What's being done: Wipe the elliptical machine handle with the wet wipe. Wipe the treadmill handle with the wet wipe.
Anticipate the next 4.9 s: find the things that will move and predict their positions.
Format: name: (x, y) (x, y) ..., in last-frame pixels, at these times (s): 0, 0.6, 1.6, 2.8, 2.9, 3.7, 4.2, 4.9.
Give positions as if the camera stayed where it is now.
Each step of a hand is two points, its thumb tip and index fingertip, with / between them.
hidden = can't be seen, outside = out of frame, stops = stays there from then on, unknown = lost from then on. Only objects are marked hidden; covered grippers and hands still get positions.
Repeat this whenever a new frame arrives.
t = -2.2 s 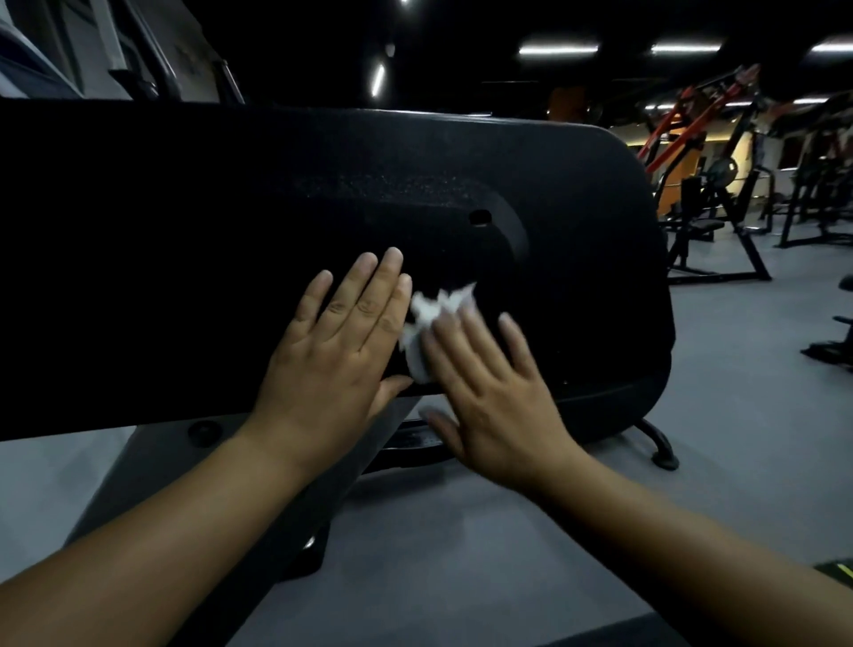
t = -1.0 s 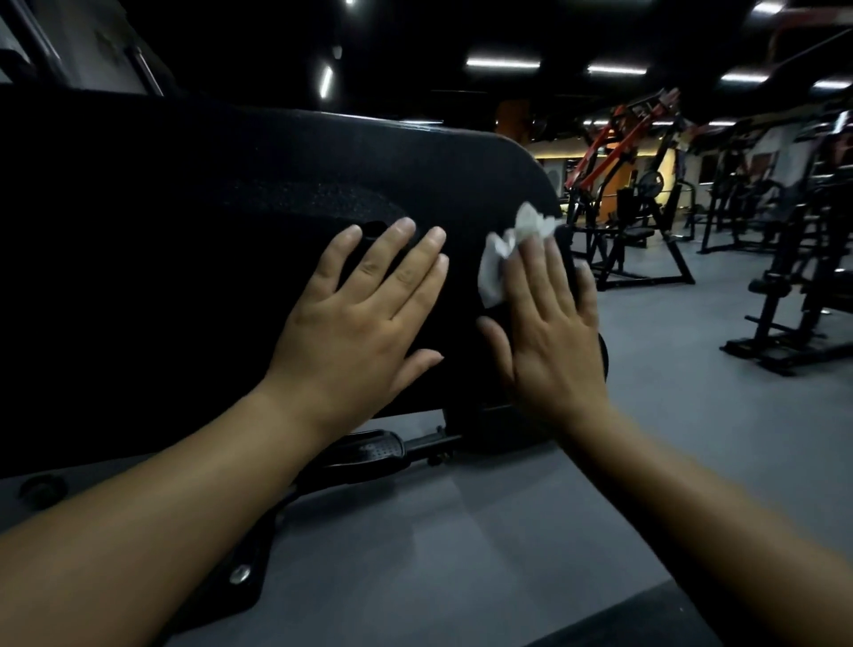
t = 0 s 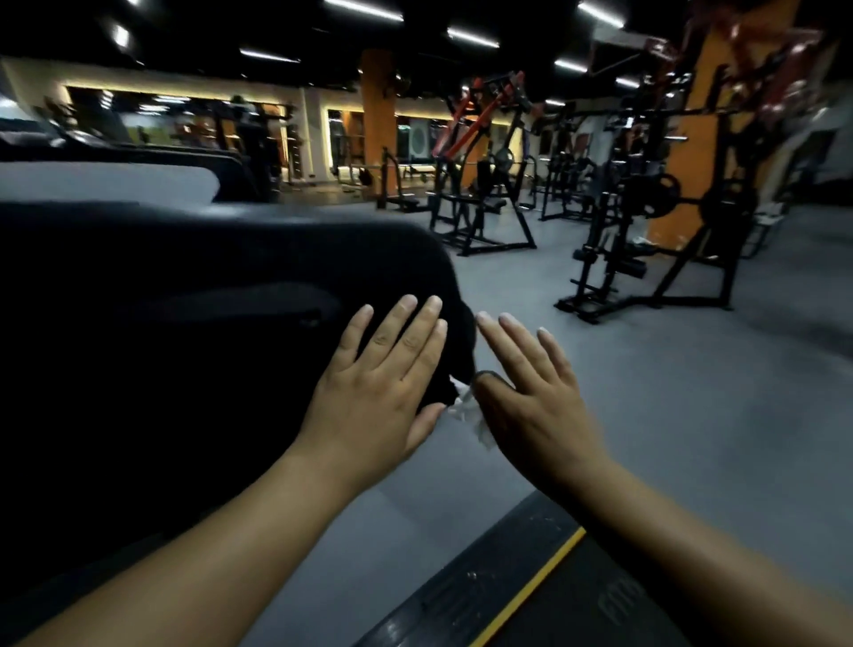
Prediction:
white wet wipe: (469, 408) outside outside (717, 171) (693, 195) (525, 208) (473, 216) (444, 246)
left hand: (435, 395)/(428, 316) outside outside (716, 160)/(696, 146) (691, 191)/(673, 176) (523, 216)/(506, 199) (483, 219)/(467, 205) (464, 247)/(449, 231)
right hand: (485, 396)/(481, 391) outside outside (723, 171)/(723, 175) (700, 194)/(698, 201) (529, 207)/(527, 212) (474, 219)/(474, 216) (441, 252)/(439, 245)

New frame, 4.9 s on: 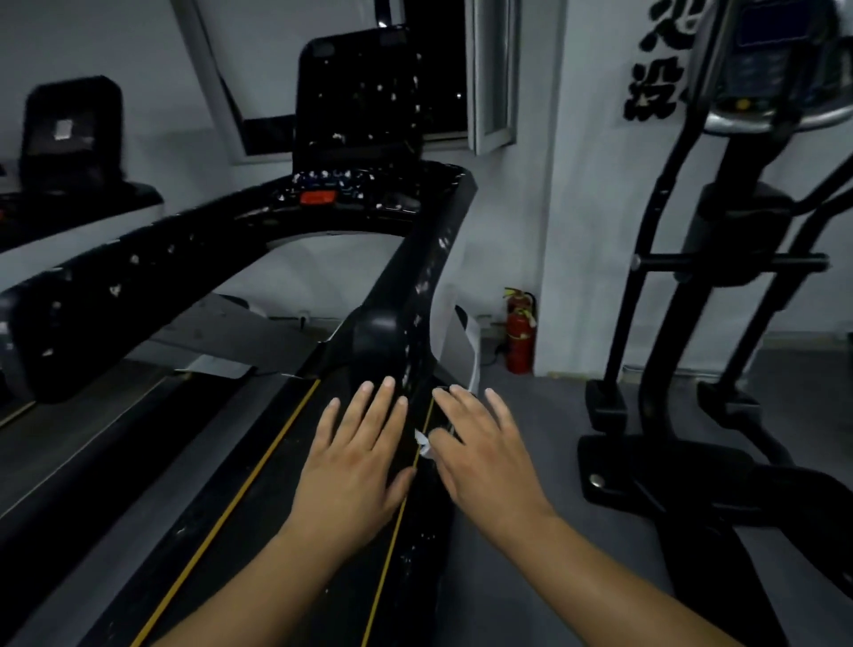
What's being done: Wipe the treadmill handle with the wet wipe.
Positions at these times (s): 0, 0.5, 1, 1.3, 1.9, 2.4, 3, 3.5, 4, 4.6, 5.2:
white wet wipe: (424, 444) (407, 344) (409, 334) (411, 351) (408, 387) (400, 401) (411, 381) (416, 394) (419, 398) (426, 354) (430, 333)
left hand: (406, 469)/(394, 403) (399, 383)/(384, 321) (388, 409)/(388, 317) (380, 416)/(387, 319) (380, 417)/(393, 322) (378, 419)/(396, 334) (377, 416)/(397, 324) (377, 414)/(397, 321) (377, 414)/(398, 321) (377, 413)/(398, 321) (395, 393)/(401, 302)
right hand: (435, 459)/(436, 449) (408, 330)/(411, 329) (420, 382)/(411, 330) (423, 403)/(410, 346) (419, 438)/(411, 380) (399, 461)/(400, 398) (402, 441)/(410, 381) (403, 452)/(414, 393) (390, 423)/(415, 395) (400, 377)/(423, 352) (405, 352)/(429, 329)

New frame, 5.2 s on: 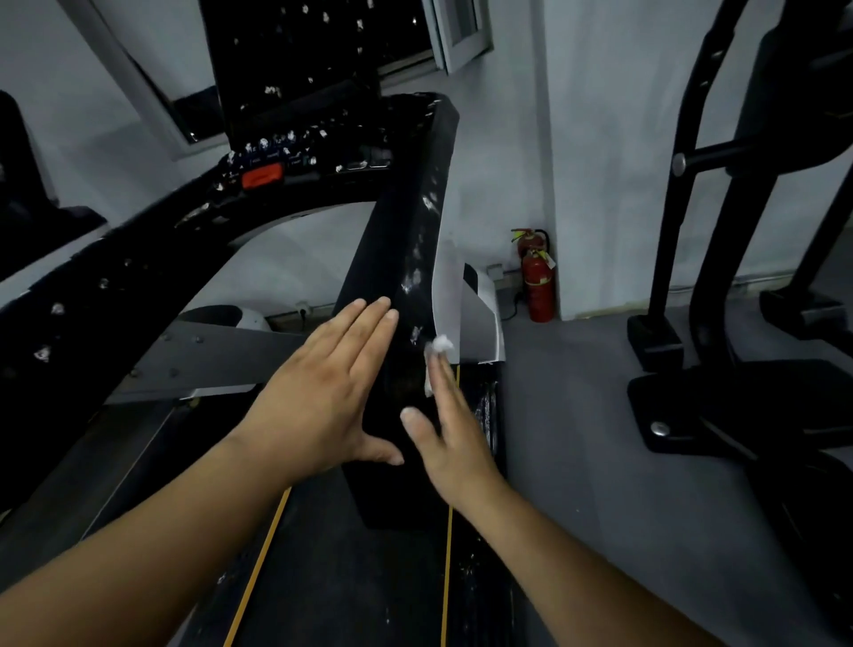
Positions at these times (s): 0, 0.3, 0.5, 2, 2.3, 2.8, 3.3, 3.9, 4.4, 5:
white wet wipe: (437, 355) (442, 346) (424, 360) (450, 339) (437, 309) (420, 274) (425, 227) (420, 214) (427, 227) (435, 210)
left hand: (404, 464)/(383, 316) (407, 462)/(385, 314) (406, 451)/(385, 306) (424, 431)/(408, 315) (438, 374)/(397, 266) (430, 355)/(391, 263) (444, 313)/(397, 231) (436, 273)/(398, 209) (438, 252)/(403, 202) (447, 232)/(410, 180)
right hand: (404, 402)/(434, 342) (406, 394)/(436, 336) (386, 430)/(418, 355) (432, 371)/(441, 342) (429, 350)/(432, 315) (424, 324)/(409, 284) (427, 262)/(416, 236) (422, 245)/(419, 222) (433, 253)/(424, 229) (440, 242)/(432, 214)

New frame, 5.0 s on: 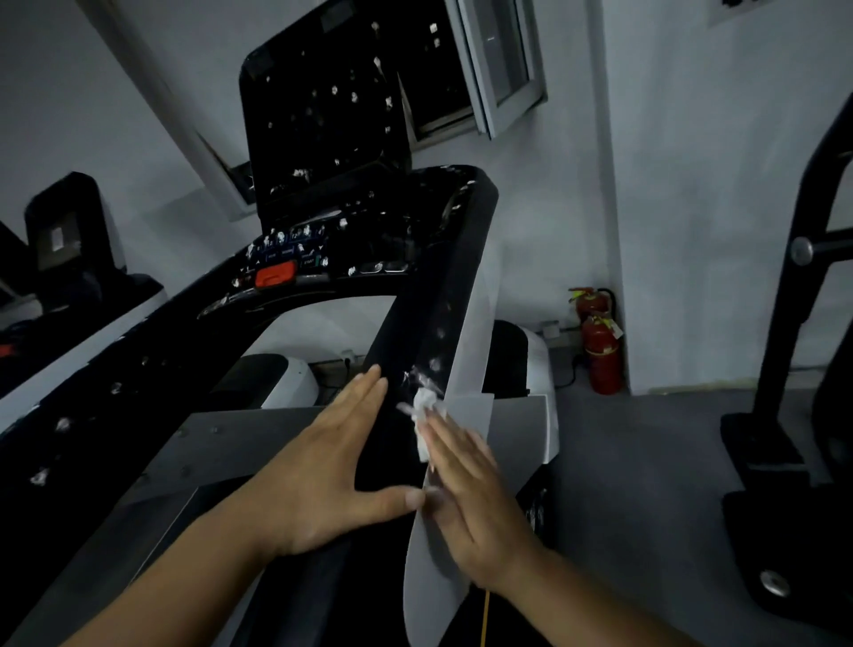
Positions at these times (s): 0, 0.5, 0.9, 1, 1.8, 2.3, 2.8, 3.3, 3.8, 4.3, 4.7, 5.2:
white wet wipe: (425, 410) (422, 342) (404, 365) (424, 375) (428, 319) (440, 313) (423, 303) (454, 303) (426, 261) (426, 255) (449, 252) (464, 256)
left hand: (421, 503)/(389, 369) (428, 442)/(395, 339) (421, 436)/(388, 337) (420, 439)/(386, 338) (442, 390)/(409, 308) (446, 379)/(412, 299) (456, 361)/(426, 292) (460, 333)/(428, 279) (460, 311)/(421, 268) (458, 318)/(415, 265) (461, 305)/(425, 258) (475, 283)/(441, 244)
right hand: (426, 472)/(423, 410) (422, 393)/(422, 350) (416, 423)/(409, 374) (431, 420)/(425, 370) (432, 366)/(434, 325) (440, 353)/(441, 315) (431, 347)/(428, 310) (459, 339)/(454, 301) (432, 273)/(413, 265) (437, 258)/(417, 260) (453, 279)/(451, 259) (468, 280)/(464, 255)

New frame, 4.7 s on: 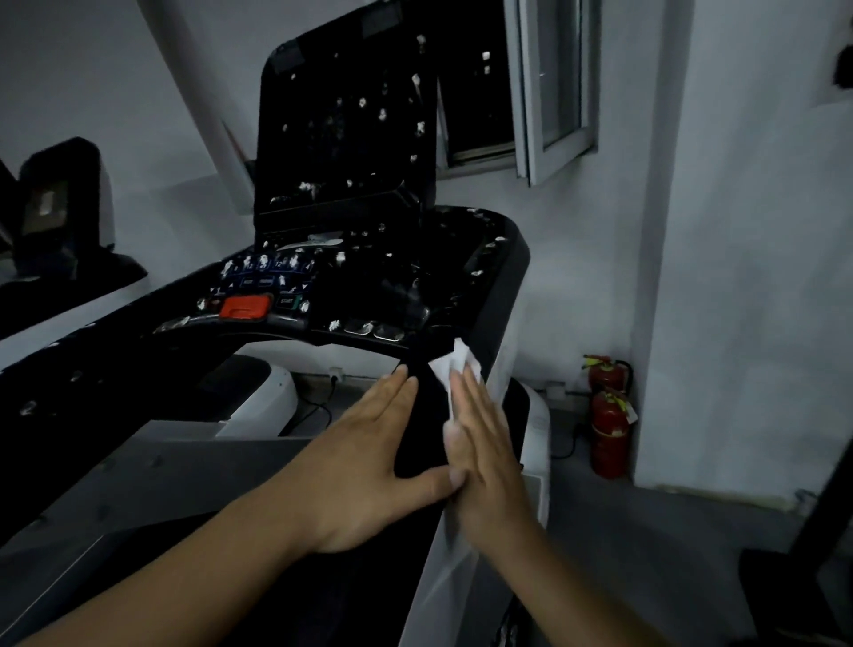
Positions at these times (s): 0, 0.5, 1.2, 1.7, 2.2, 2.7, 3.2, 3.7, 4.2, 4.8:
white wet wipe: (456, 365) (475, 367) (501, 299) (512, 299) (511, 261) (523, 255) (511, 274) (497, 319) (428, 446) outside
left hand: (459, 473)/(420, 365) (486, 435)/(447, 343) (517, 359)/(490, 294) (528, 324)/(501, 277) (534, 301)/(504, 261) (542, 297)/(505, 262) (528, 299)/(498, 266) (488, 369)/(464, 314) (372, 538)/(387, 453) outside
right hand: (454, 419)/(457, 367) (476, 410)/(477, 360) (497, 326)/(498, 300) (511, 333)/(510, 300) (509, 289)/(507, 266) (520, 273)/(518, 255) (508, 307)/(505, 279) (494, 358)/(492, 321) (417, 533)/(415, 450) outside

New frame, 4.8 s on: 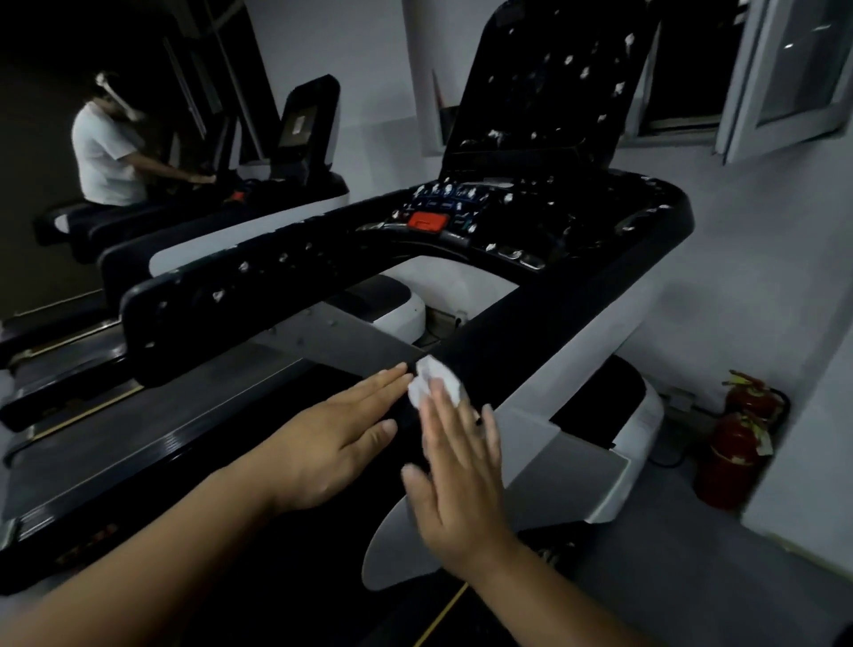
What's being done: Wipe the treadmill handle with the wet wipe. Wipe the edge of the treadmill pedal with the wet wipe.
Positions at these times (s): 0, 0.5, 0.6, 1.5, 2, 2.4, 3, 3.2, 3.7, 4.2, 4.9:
white wet wipe: (435, 382) (388, 464) (383, 461) outside outside outside outside outside outside outside outside
left hand: (397, 424)/(413, 367) (330, 504)/(346, 429) (306, 530)/(326, 449) outside outside outside outside outside outside outside outside
right hand: (411, 453)/(426, 390) (368, 545)/(382, 467) (341, 547)/(369, 468) outside outside outside outside outside outside outside outside

